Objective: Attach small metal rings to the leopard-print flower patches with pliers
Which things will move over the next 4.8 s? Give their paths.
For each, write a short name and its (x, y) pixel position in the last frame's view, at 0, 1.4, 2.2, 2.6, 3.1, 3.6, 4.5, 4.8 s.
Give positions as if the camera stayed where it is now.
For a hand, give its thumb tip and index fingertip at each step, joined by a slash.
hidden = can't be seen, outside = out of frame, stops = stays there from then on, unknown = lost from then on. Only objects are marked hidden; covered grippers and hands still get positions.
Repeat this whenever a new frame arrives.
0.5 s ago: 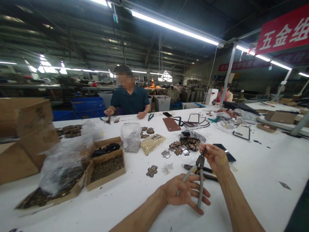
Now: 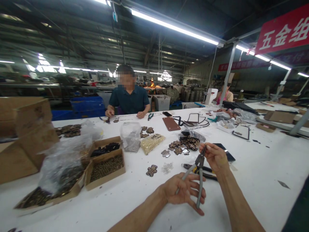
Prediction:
grey-handled pointed pliers: (199, 166) (143, 200) (135, 195) (134, 197) (140, 194) (141, 189) (140, 201) (139, 200)
leopard-print flower patch: (152, 170) hidden hidden hidden (143, 183) (145, 175) (155, 181) (154, 181)
left hand: (186, 194)/(205, 182) outside/(147, 218) outside/(142, 211) outside/(141, 218) outside/(144, 220) outside/(146, 209) outside/(147, 219) outside/(146, 219)
right hand: (208, 147)/(207, 144) (169, 185)/(168, 180) (154, 182)/(159, 173) (151, 186)/(155, 181) (150, 188)/(147, 178) (150, 180)/(149, 172) (154, 183)/(154, 176) (153, 183)/(154, 174)

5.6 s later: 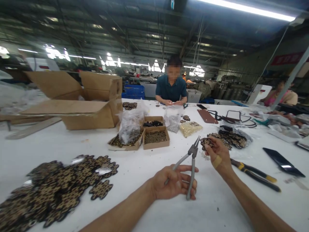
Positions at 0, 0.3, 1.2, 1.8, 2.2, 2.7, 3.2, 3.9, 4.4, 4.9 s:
leopard-print flower patch: (207, 144) (208, 145) (215, 140) (217, 139) (217, 140) (219, 140) (220, 142) (218, 145) stops
left hand: (177, 183)/(197, 172) (177, 185)/(197, 174) (180, 188)/(193, 167) (178, 184)/(187, 172) (180, 185)/(190, 168) (179, 184)/(191, 170) (181, 184)/(188, 160) (180, 186)/(186, 158) (179, 187)/(186, 163) (178, 186)/(186, 162)
right hand: (205, 144)/(208, 138) (207, 144)/(207, 138) (215, 141)/(214, 136) (216, 141)/(215, 135) (217, 141)/(215, 135) (218, 140)/(215, 136) (215, 142)/(214, 137) (215, 144)/(213, 139) stops

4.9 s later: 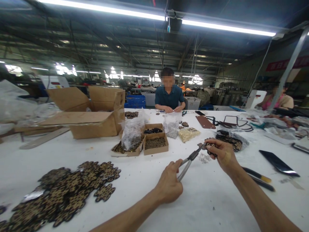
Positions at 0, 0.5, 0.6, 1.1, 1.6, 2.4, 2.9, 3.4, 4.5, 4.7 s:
grey-handled pointed pliers: (190, 159) (190, 159) (190, 159) (190, 160) (189, 165) (188, 190) (190, 193) stops
leopard-print flower patch: (210, 149) (211, 149) (211, 150) (212, 153) (212, 158) (205, 157) (189, 172) (186, 171) stops
left hand: (176, 187)/(183, 164) (176, 186)/(183, 161) (176, 186)/(182, 160) (175, 186)/(182, 161) (172, 192)/(186, 160) (186, 203)/(186, 173) (188, 171)/(186, 168) (188, 170)/(185, 170) (187, 168)/(188, 169) (187, 169)/(188, 170)
right hand: (208, 146)/(207, 142) (208, 147)/(207, 143) (208, 147)/(207, 143) (206, 146)/(205, 147) (205, 154)/(204, 154) (201, 153)/(199, 150) (188, 165)/(188, 160) (189, 166)/(189, 162) (189, 168)/(189, 163) (189, 169)/(190, 162)

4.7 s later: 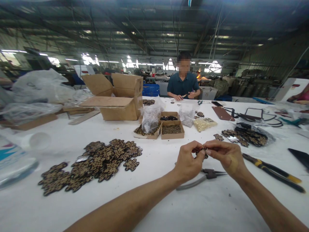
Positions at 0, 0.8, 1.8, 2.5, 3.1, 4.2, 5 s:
leopard-print flower patch: (203, 153) (203, 154) (201, 152) (201, 147) (203, 144) (192, 152) hidden
left hand: (205, 152)/(206, 153) (207, 150)/(205, 150) (203, 154)/(206, 155) (204, 150)/(207, 150) (203, 147)/(206, 144) (196, 153)/(198, 151) (196, 158)/(198, 157)
right hand: (207, 152)/(207, 146) (207, 151)/(207, 146) (208, 152)/(209, 157) (206, 146)/(207, 152) (207, 147)/(208, 148) (227, 152)/(226, 152) (213, 155)/(215, 156)

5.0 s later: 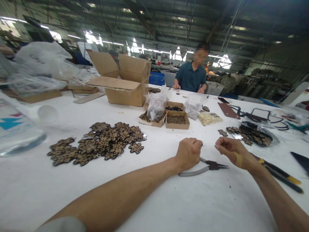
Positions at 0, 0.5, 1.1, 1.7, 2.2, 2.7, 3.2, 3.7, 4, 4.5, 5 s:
leopard-print flower patch: hidden hidden hidden (202, 141) (204, 143) (208, 143) (208, 141) (208, 139) stops
small metal ring: (215, 146) (209, 149) (208, 149) (204, 141) (207, 142) (210, 143) (210, 137) stops
left hand: (200, 148)/(202, 147) (203, 152)/(205, 151) (204, 150)/(206, 150) (202, 143)/(205, 144) (203, 145)/(205, 146) (205, 145)/(209, 145) unknown
right hand: (217, 147)/(218, 149) (211, 150)/(214, 152) (210, 151)/(213, 154) (206, 143)/(207, 146) (207, 143)/(208, 149) (211, 144)/(213, 148) (210, 140)/(214, 139) (213, 142)/(215, 143) (213, 142)/(215, 144) stops

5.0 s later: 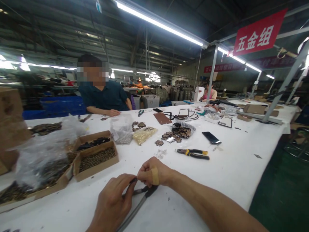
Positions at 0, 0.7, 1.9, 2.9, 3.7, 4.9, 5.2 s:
yellow and black pliers: (193, 153) (193, 153) (193, 153) (193, 153) (191, 156) (188, 135) (174, 146)
leopard-print flower patch: (133, 180) (133, 182) (132, 178) (132, 196) (126, 188) (126, 182) (125, 184)
small metal ring: (137, 177) (137, 179) (137, 175) (137, 190) (132, 183) (133, 176) (132, 178)
left hand: (134, 186)/(136, 181) (131, 187)/(134, 183) (136, 184)/(136, 178) (132, 199)/(135, 196) (130, 188)/(132, 184) (132, 183)/(131, 177) (130, 184)/(130, 180)
right hand: (138, 181)/(141, 182) (139, 179)/(141, 183) (139, 179)/(141, 180) (141, 188)/(145, 189) (192, 161)/(191, 150) (190, 135)/(187, 135) (175, 142)/(174, 139)

